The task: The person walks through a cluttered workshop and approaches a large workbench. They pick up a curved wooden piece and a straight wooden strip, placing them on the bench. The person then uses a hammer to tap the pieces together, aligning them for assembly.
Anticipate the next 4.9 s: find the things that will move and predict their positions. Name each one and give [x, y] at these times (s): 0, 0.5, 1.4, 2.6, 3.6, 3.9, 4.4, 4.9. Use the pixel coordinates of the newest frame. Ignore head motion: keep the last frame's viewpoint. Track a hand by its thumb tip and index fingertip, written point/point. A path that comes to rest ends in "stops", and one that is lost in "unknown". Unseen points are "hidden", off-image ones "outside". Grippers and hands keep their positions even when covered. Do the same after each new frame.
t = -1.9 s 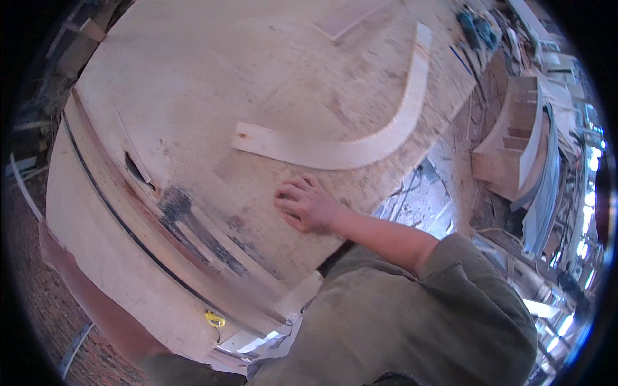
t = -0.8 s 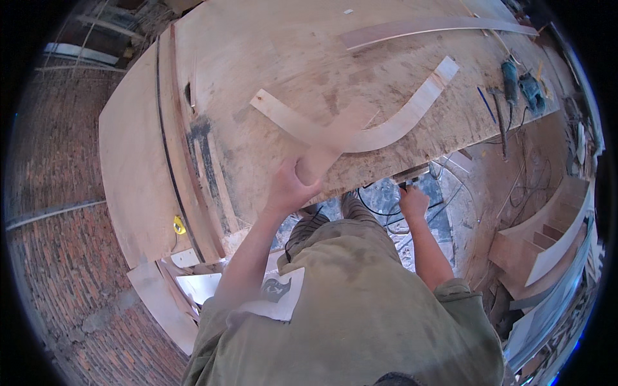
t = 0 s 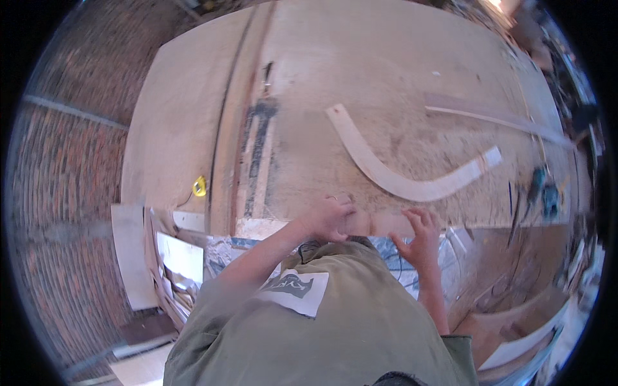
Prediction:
short flat plywood strip: [377, 224] [335, 235] [330, 139] [400, 90] stops
yellow tape measure: [200, 187] [200, 187] [200, 187] [200, 187] [294, 202] [342, 178] [347, 175] [347, 175]
left hand: [343, 237]/[353, 212] [320, 253]/[322, 226] [210, 206]/[200, 202] [206, 203]/[195, 189] [242, 217]/[228, 192] [190, 220]/[188, 223] [190, 208]/[194, 211] [198, 201]/[200, 200]
right hand: [396, 235]/[406, 214] [358, 244]/[350, 218] [346, 142]/[356, 119] [422, 123]/[428, 109] [291, 197]/[296, 197] [348, 182]/[357, 172] [295, 226]/[303, 227] [296, 212]/[311, 215]

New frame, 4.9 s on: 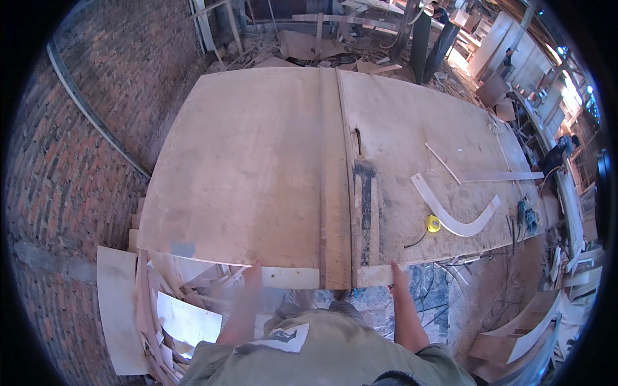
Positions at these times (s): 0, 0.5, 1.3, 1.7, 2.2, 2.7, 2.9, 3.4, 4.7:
wooden-handled hammer: [513, 236] [513, 236] [513, 236] [513, 236] [513, 236] [513, 236] [513, 236] [513, 234] [407, 225]
long wooden saw fence with crossbar: [335, 179] [322, 175] [301, 158] [301, 158] [301, 158] [301, 158] [301, 158] [301, 158] [292, 161]
left hand: [258, 258]/[254, 258] [268, 291]/[268, 296] [287, 297]/[284, 299] [342, 305]/[336, 304] [445, 286]/[442, 284] [464, 257]/[462, 254] [459, 262]/[455, 260] [418, 313]/[412, 316] [280, 285]/[279, 284]
right hand: [394, 258]/[396, 261] [361, 271]/[372, 267] [377, 307]/[379, 303] [445, 324]/[444, 323] [476, 315]/[476, 314] [503, 281]/[505, 278] [506, 262]/[510, 259] [508, 230]/[507, 234] [400, 232]/[398, 233]

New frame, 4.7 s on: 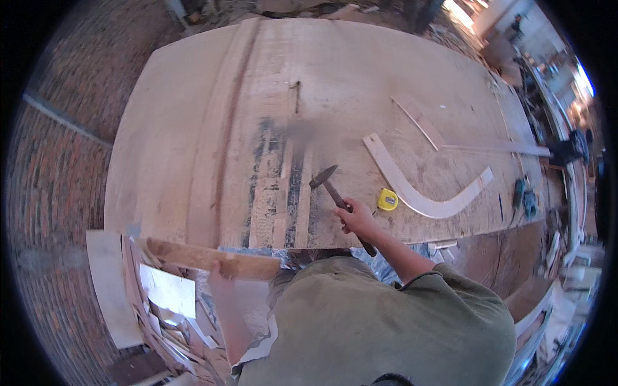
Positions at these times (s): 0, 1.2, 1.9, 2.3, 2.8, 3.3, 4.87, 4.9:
wooden-handled hammer: [341, 205] [475, 213] stops
long wooden saw fence with crossbar: [218, 130] [207, 106] stops
black power cord with plug: hidden hidden [378, 243] [370, 264] [396, 307] [410, 329] [418, 260] [418, 261]
left hand: [213, 261]/[216, 258] [287, 245]/[276, 253] [267, 239]/[254, 237] [278, 241]/[267, 245] [293, 240]/[281, 243] [313, 238]/[304, 240] [359, 241]/[353, 242] [359, 241]/[354, 242]
right hand: [337, 210]/[339, 210] [471, 229]/[465, 231] [373, 239]/[376, 235] [367, 266]/[365, 266] [402, 313]/[401, 312] [430, 325]/[424, 323] [420, 254]/[416, 256] [420, 255]/[416, 256]

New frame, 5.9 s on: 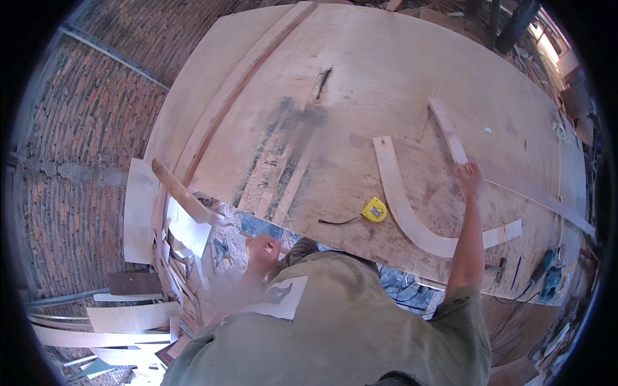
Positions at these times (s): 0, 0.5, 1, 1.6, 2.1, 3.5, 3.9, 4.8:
short flat plywood strip: [449, 133] [306, 140] [300, 119] [313, 107] [315, 103] [317, 101] [318, 100] [320, 96]
left hand: [279, 241]/[273, 245] [215, 157]/[212, 158] [270, 129]/[269, 110] [290, 116]/[295, 103] [293, 112]/[297, 99] [302, 111]/[306, 97] [303, 111]/[307, 96] [305, 106]/[308, 92]
right hand: [454, 170]/[464, 164] [351, 169]/[355, 154] [349, 142]/[350, 130] [349, 128]/[353, 114] [349, 124]/[353, 108] [345, 120]/[352, 107] [347, 118]/[352, 105] [347, 115]/[354, 102]

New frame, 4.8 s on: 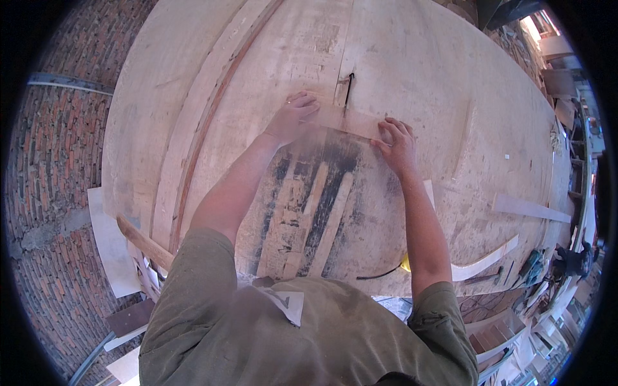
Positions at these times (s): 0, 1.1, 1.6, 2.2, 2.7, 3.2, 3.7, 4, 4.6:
short flat plywood strip: [345, 121] [345, 115] [345, 113] [326, 106] [213, 114] [360, 242] [416, 287] [418, 293] [425, 300]
small plywood offcut: hidden hidden hidden [365, 115] [426, 140] stops
black power cord with plug: hidden hidden hidden hidden hidden [429, 293] [426, 286] [411, 300] hidden
left hand: [314, 125]/[318, 105] [316, 118]/[319, 98] [316, 117]/[319, 96] [311, 113]/[312, 96] [216, 137]/[202, 115] [344, 252]/[354, 241] [414, 295]/[412, 284] [415, 299]/[414, 291] [415, 311]/[422, 293]
right hand: [375, 142]/[382, 124] [377, 134]/[383, 117] [377, 133]/[384, 115] [381, 133]/[387, 116] [474, 266]/[480, 265] [424, 295]/[430, 295] [424, 289]/[424, 290] [413, 302]/[413, 302] [411, 308]/[415, 302]

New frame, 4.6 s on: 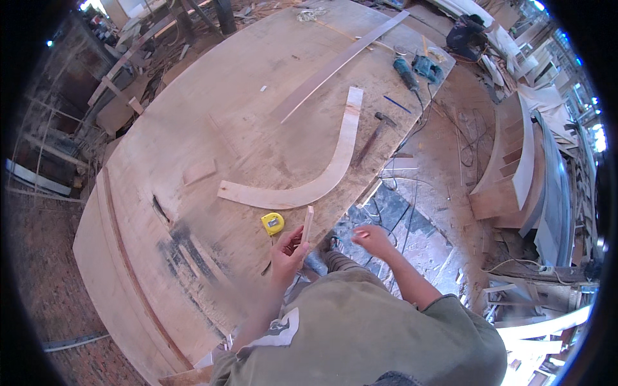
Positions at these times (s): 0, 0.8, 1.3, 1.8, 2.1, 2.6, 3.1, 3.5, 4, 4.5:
curved plywood piece: [311, 191] [327, 184] [315, 197] [317, 192] [317, 198] [321, 260] [293, 263] [280, 259] [294, 255] [302, 244]
short flat plywood strip: [307, 228] [386, 148] [390, 146] [374, 150] [378, 132] [367, 125] [354, 148] [363, 164] [337, 144] [334, 146]
left hand: [307, 244]/[302, 228] [351, 174]/[333, 161] [344, 174]/[327, 163] [347, 165]/[329, 158] [351, 166]/[331, 160] [338, 227]/[319, 224] [318, 239]/[299, 230] [307, 239]/[286, 225] [316, 241]/[297, 230] [345, 167]/[320, 159]
right hand: [353, 239]/[355, 231] [388, 151]/[384, 152] [387, 148]/[380, 145] [364, 146]/[365, 143] [369, 129]/[370, 125] [365, 121]/[360, 120] [351, 147]/[347, 143] [360, 155]/[359, 149] [341, 144]/[345, 130] [347, 146]/[331, 134]

